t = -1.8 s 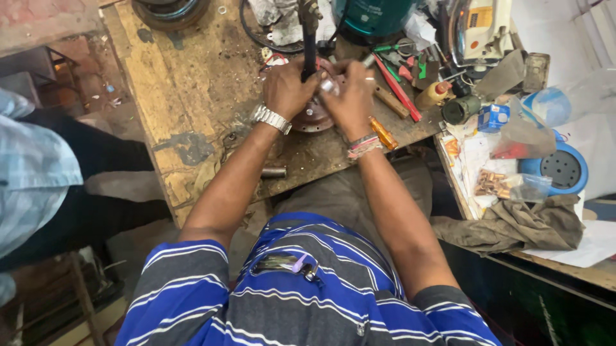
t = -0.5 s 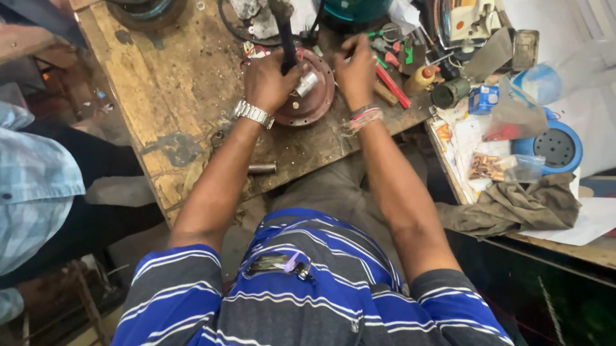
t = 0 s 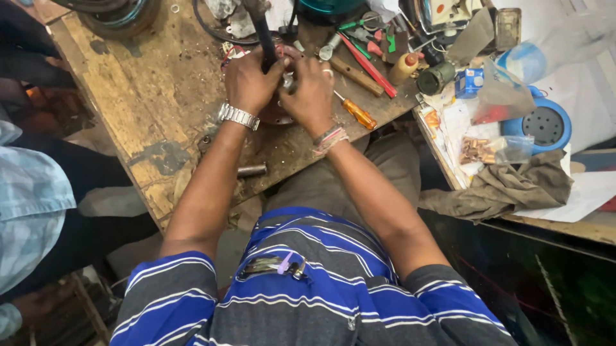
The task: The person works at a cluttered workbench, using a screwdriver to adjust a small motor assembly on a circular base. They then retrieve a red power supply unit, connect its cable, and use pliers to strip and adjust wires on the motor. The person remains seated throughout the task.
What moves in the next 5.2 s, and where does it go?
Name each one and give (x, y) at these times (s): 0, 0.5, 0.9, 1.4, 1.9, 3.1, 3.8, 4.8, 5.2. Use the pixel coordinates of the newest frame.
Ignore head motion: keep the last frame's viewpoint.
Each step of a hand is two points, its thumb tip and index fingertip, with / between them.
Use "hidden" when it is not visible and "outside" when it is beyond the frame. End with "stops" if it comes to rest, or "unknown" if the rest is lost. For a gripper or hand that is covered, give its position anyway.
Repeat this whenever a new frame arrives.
round pink fan motor with rod: (281, 85) (280, 82) (280, 82) (278, 84) (286, 92) (279, 72) stops
left hand: (287, 59)/(277, 50) (287, 57)/(277, 51) (287, 54)/(275, 49) (284, 56)/(275, 52) (274, 79)/(249, 54) (332, 136)/(326, 128) (330, 134)/(325, 131) (331, 139)/(328, 131) (335, 149)/(335, 137)
right hand: (285, 82)/(294, 64) (281, 82)/(287, 62) (287, 81)/(289, 61) (284, 78)/(284, 57) (357, 137)/(366, 118) (373, 33)/(384, 12) (395, 16)/(402, 10) (386, 12)/(393, 5) (214, 121)/(219, 115)

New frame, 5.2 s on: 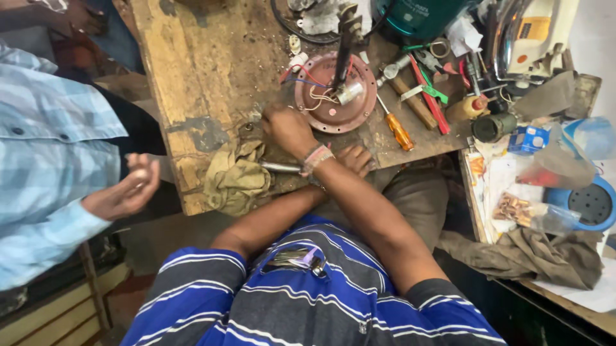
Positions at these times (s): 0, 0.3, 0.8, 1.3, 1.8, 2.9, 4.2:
left hand: (368, 172)/(371, 160) (369, 176)/(373, 163) (375, 170)/(373, 161) (385, 167)/(380, 157) (388, 165)/(383, 147) (354, 151)/(337, 128) (470, 286)/(483, 259)
right hand: (262, 121)/(268, 115) (298, 146)/(300, 138) (400, 197)/(407, 195) (396, 244)/(398, 245) (399, 205)/(401, 206) (401, 260)/(407, 260) outside

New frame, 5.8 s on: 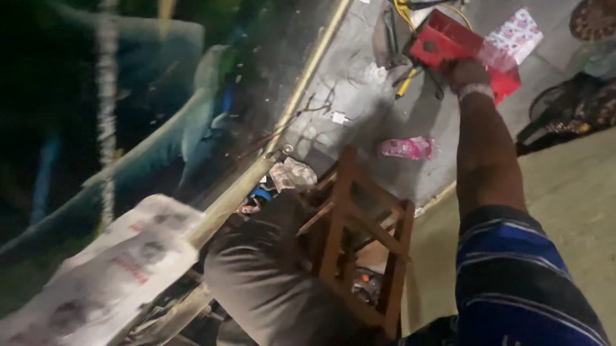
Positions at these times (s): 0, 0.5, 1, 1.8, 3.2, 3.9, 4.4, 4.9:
red portable tube lamp: (462, 53) (446, 194) (305, 321) outside outside outside stops
right hand: (440, 61)/(449, 62) (443, 178)/(445, 169) (314, 270)/(312, 251) outside outside outside outside outside

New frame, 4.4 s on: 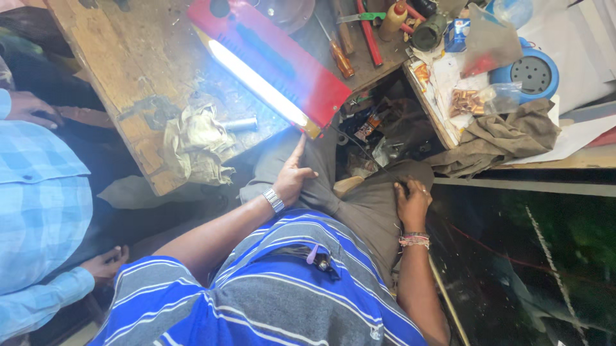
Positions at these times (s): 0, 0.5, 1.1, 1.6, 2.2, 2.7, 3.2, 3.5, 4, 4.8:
red portable tube lamp: (269, 65) (269, 65) (269, 57) (273, 57) (272, 59) (275, 69) (269, 87) (264, 92) (324, 72) (324, 72)
black plug with power cord: hidden hidden (406, 226) (406, 286) (416, 285) outside outside outside (543, 252) outside
left hand: (313, 177)/(304, 133) (314, 173)/(305, 133) (318, 158)/(304, 126) (320, 154)/(306, 128) (317, 153)/(316, 130) (300, 145)/(302, 127) (274, 152)/(279, 126) (268, 155)/(271, 130) (397, 192)/(410, 183) (564, 197)/(568, 194)
right hand: (396, 186)/(402, 180) (398, 188)/(404, 183) (401, 230)/(412, 232) (405, 298)/(408, 299) (430, 303)/(437, 311) outside outside outside (535, 254)/(542, 265) (566, 257)/outside

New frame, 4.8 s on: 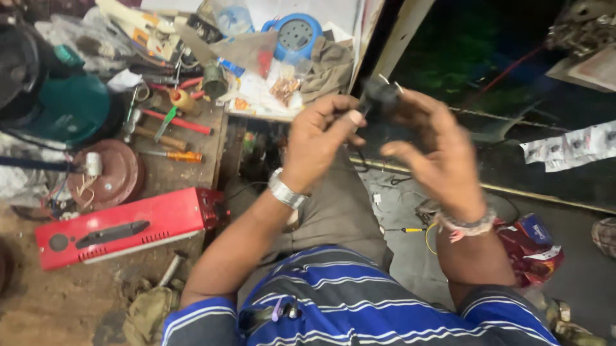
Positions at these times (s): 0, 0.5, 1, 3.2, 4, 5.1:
black plug with power cord: (379, 98) (426, 125) outside hidden hidden hidden
left hand: (351, 116)/(355, 109) (417, 155)/(421, 140) (279, 227)/(279, 212) (273, 242)/(268, 232) (275, 243)/(274, 237) (168, 272)/(166, 270)
right hand: (387, 154)/(404, 106) (427, 144)/(430, 130) outside unknown

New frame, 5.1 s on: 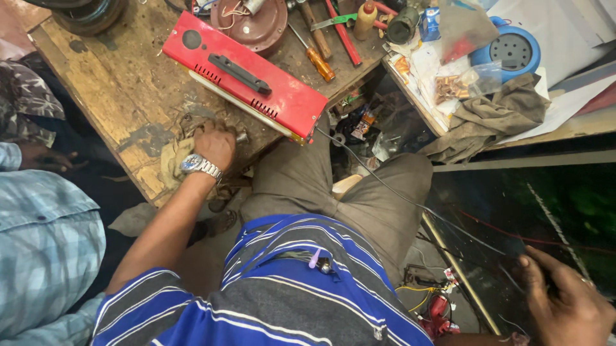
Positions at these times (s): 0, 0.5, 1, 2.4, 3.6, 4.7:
short steel tube: (237, 137) (198, 99) (463, 33) (449, 64) stops
left hand: (229, 140)/(228, 136) (194, 114)/(200, 91) (432, 35)/(437, 28) (378, 156)/(376, 135) (349, 217)/(352, 213) (351, 205)/(356, 199)
right hand: (529, 265)/(539, 256) (527, 262)/(536, 252) (456, 259)/(461, 246) (390, 258)/(394, 249) (371, 208)/(367, 204) outside

